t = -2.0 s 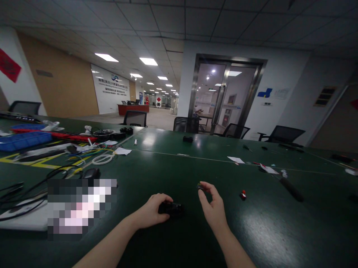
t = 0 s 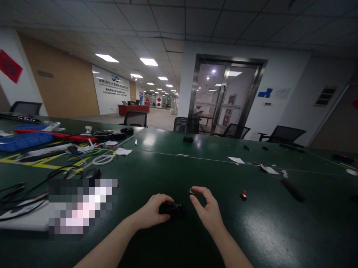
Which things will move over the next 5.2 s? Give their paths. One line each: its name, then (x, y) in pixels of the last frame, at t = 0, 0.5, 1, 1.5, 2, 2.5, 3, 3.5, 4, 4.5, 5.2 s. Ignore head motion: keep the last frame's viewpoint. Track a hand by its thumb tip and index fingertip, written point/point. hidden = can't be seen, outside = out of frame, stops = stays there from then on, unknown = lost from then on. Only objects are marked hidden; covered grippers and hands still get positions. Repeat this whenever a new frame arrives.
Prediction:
black handheld device: (172, 210) (172, 209) (173, 209) (174, 210) (173, 210) (175, 210) (175, 206) stops
small metallic clip piece: (191, 191) (184, 199) (177, 210) (178, 213) (176, 213) (177, 211) (176, 206) (178, 203) (177, 205) stops
left hand: (168, 218)/(173, 203) (167, 218)/(174, 203) (169, 217)/(174, 203) (171, 218)/(175, 204) (169, 217)/(174, 204) (168, 219)/(174, 204) (170, 214)/(175, 201) (171, 213)/(175, 194) (171, 214)/(176, 196) (172, 214)/(176, 199) (173, 214)/(177, 199)
right hand: (193, 196)/(191, 188) (186, 204)/(183, 195) (179, 215)/(176, 208) (180, 219)/(176, 211) (178, 218)/(175, 210) (182, 220)/(180, 203) (182, 213)/(181, 199) (184, 210)/(181, 197) (183, 211)/(180, 199) (180, 213)/(177, 202) (181, 211)/(177, 204)

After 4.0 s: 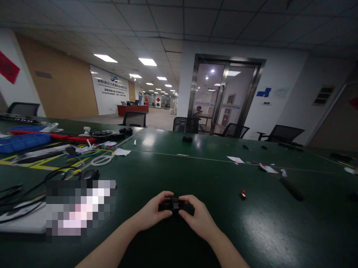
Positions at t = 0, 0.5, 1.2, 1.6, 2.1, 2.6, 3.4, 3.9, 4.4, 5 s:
small metallic clip piece: (176, 205) (176, 206) (176, 207) (177, 206) (182, 201) (187, 196) (194, 190) (197, 189) (196, 190) (189, 194)
right hand: (181, 212)/(178, 199) (178, 214)/(176, 202) (179, 212)/(176, 205) (179, 211)/(176, 204) (183, 206)/(180, 198) (188, 200)/(186, 191) (194, 194)/(193, 186) (196, 192)/(197, 183) (195, 193)/(195, 184) (189, 198)/(188, 190)

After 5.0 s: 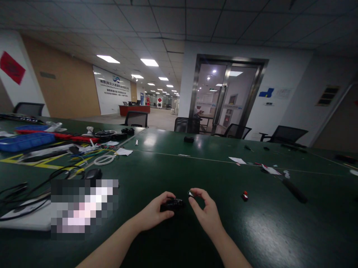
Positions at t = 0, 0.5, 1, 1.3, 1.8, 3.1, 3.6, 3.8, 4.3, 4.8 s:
small metallic clip piece: (191, 194) (180, 203) (178, 208) (179, 209) (179, 210) (178, 210) stops
right hand: (191, 198)/(190, 191) (182, 208)/(179, 200) (180, 215)/(177, 208) (182, 215)/(177, 210) (181, 216)/(177, 209) (183, 217)/(179, 200) (182, 217)/(179, 203) (182, 217)/(179, 203) (182, 216)/(178, 205) (179, 219)/(176, 207)

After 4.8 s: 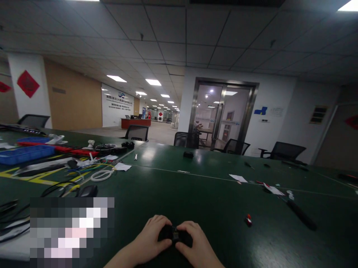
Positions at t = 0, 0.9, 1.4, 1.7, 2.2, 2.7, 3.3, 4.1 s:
small metallic clip piece: (176, 235) (177, 236) (178, 236) (179, 232) (185, 224) (193, 216) (202, 210) (204, 209)
right hand: (180, 247)/(176, 232) (181, 247)/(176, 235) (181, 244)/(176, 235) (183, 240)/(178, 231) (188, 230)/(184, 221) (194, 220)/(192, 211) (202, 215)/(201, 205) (204, 214)/(203, 205)

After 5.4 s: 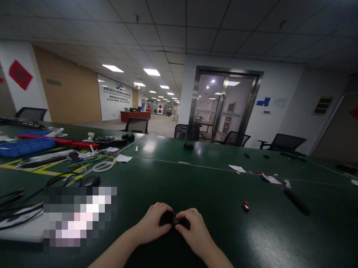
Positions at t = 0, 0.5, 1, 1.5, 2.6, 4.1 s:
small metallic clip piece: (176, 220) (177, 222) (177, 223) (176, 223) (177, 216) (184, 211)
left hand: (168, 227)/(174, 215) (169, 228)/(175, 216) (169, 228)/(175, 216) (168, 229)/(174, 215) (171, 223)/(176, 207) (172, 224)/(176, 209)
right hand: (179, 226)/(176, 219) (180, 226)/(177, 221) (181, 228)/(175, 223) (182, 230)/(179, 214) (183, 224)/(179, 210) (185, 215)/(183, 208)

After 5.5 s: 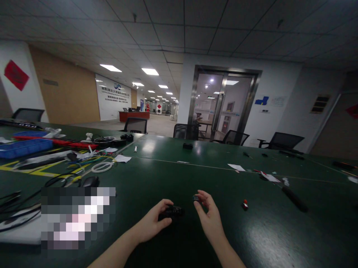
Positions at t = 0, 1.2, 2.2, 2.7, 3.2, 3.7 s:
small metallic clip piece: (197, 198) (177, 213) (178, 217) (178, 219) (178, 219) (178, 216)
right hand: (196, 201)/(197, 191) (179, 220)/(176, 213) (179, 222)/(177, 217) (180, 224)/(178, 217) (180, 227)/(178, 218) (180, 220)/(177, 213)

